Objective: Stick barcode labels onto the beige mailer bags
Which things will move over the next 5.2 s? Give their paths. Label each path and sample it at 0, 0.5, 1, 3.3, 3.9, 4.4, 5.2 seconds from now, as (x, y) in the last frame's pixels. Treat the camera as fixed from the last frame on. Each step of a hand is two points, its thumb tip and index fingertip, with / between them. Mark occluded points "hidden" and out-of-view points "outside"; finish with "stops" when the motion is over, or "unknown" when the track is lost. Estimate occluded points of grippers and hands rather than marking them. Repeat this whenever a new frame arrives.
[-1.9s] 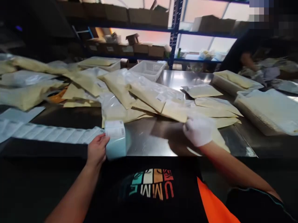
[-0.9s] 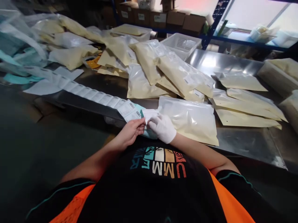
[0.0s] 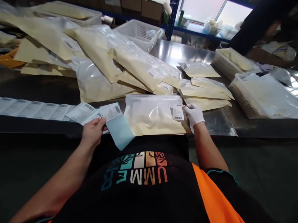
strip of barcode labels on blue backing: (74, 113) (77, 113) (80, 112) (66, 105) (59, 107) (50, 111) (59, 118)
beige mailer bag: (199, 70) (199, 70) (199, 70) hidden hidden (154, 114) (153, 115)
white barcode label: (177, 112) (176, 112) (175, 113) (126, 57) stops
white barcode label: (111, 111) (110, 111) (111, 111) (113, 108) (108, 107) (107, 109) (115, 127)
left hand: (107, 118)/(106, 120) (107, 119)/(107, 121) (107, 120)/(106, 121) (109, 111)/(109, 117) (108, 114)/(105, 114) (105, 119)/(103, 115) (122, 137)/(122, 134)
right hand: (181, 105)/(186, 109) (178, 106)/(182, 108) (176, 109)/(180, 108) unknown

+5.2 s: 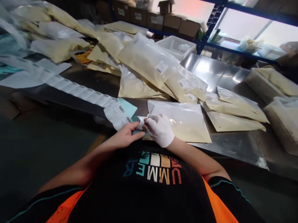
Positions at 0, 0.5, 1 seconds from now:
strip of barcode labels on blue backing: (109, 105) (113, 105) (117, 107)
white barcode label: (142, 123) (143, 122) (199, 124)
right hand: (143, 123)/(144, 121) (148, 133)/(148, 134) (202, 118)/(206, 121)

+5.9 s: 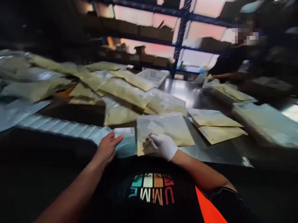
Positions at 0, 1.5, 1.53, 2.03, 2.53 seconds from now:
strip of barcode labels on blue backing: (91, 133) (97, 137) (98, 137) (103, 137) (102, 136)
beige mailer bag: (165, 131) (159, 133) stops
white barcode label: (124, 132) (175, 136) (179, 132) stops
left hand: (128, 138)/(125, 135) (126, 141)/(123, 146) (126, 141)/(123, 146) (126, 144)/(123, 149) (125, 144)/(122, 149)
right hand: (150, 145)/(149, 143) (179, 129)/(180, 132) (184, 125)/(185, 128) (182, 126)/(185, 127) (181, 126)/(184, 128)

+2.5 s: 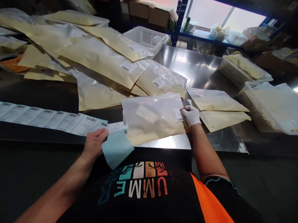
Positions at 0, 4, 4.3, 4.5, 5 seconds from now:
strip of barcode labels on blue backing: (74, 123) (61, 123) (43, 124) (41, 126) (69, 125)
beige mailer bag: (215, 101) (214, 93) (188, 107) (167, 119) (158, 123)
white barcode label: (178, 115) (111, 47) stops
white barcode label: hidden (118, 121) (110, 115) (102, 114) (122, 129)
left hand: (110, 131)/(107, 136) (114, 126)/(115, 126) (109, 121)/(107, 122) (100, 125)/(101, 123) (126, 143)/(128, 124)
right hand: (180, 109)/(184, 110) (222, 77)/(214, 93) unknown

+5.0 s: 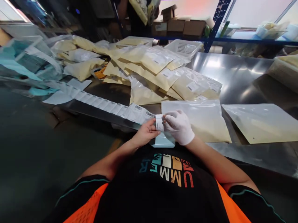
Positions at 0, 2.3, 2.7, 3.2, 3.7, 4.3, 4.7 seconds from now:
strip of barcode labels on blue backing: (130, 113) (130, 115) (131, 116) (134, 119) (130, 117) (126, 112) (126, 114)
beige mailer bag: (198, 120) (198, 120) (198, 120) (198, 120) (198, 120) (200, 111) (228, 69)
white barcode label: (160, 122) (230, 120) (215, 123) (212, 125) (219, 121) (232, 114) (245, 81)
left hand: (163, 133)/(163, 119) (149, 122)/(146, 129) (148, 124)/(147, 129) (146, 125)/(146, 129) (148, 125)/(146, 130) (153, 123)/(150, 131) (151, 123)/(150, 130)
right hand: (163, 119)/(162, 118) (232, 117)/(239, 121) (219, 121)/(224, 125) (212, 125)/(214, 127) (196, 128)/(202, 117) (236, 99)/(232, 103) (262, 79)/(268, 76)

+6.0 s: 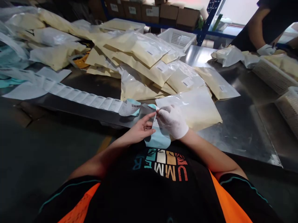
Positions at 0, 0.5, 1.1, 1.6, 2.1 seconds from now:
white barcode label: (156, 120) (153, 118) (192, 124) (208, 111) (207, 110)
left hand: (157, 131)/(157, 113) (154, 118)/(154, 121) (144, 115)/(141, 116) (145, 118)/(143, 121) (144, 119)/(143, 121)
right hand: (157, 113)/(156, 113) (155, 119)/(156, 118) (198, 115)/(197, 117) (210, 105)/(214, 105) (207, 107)/(210, 106)

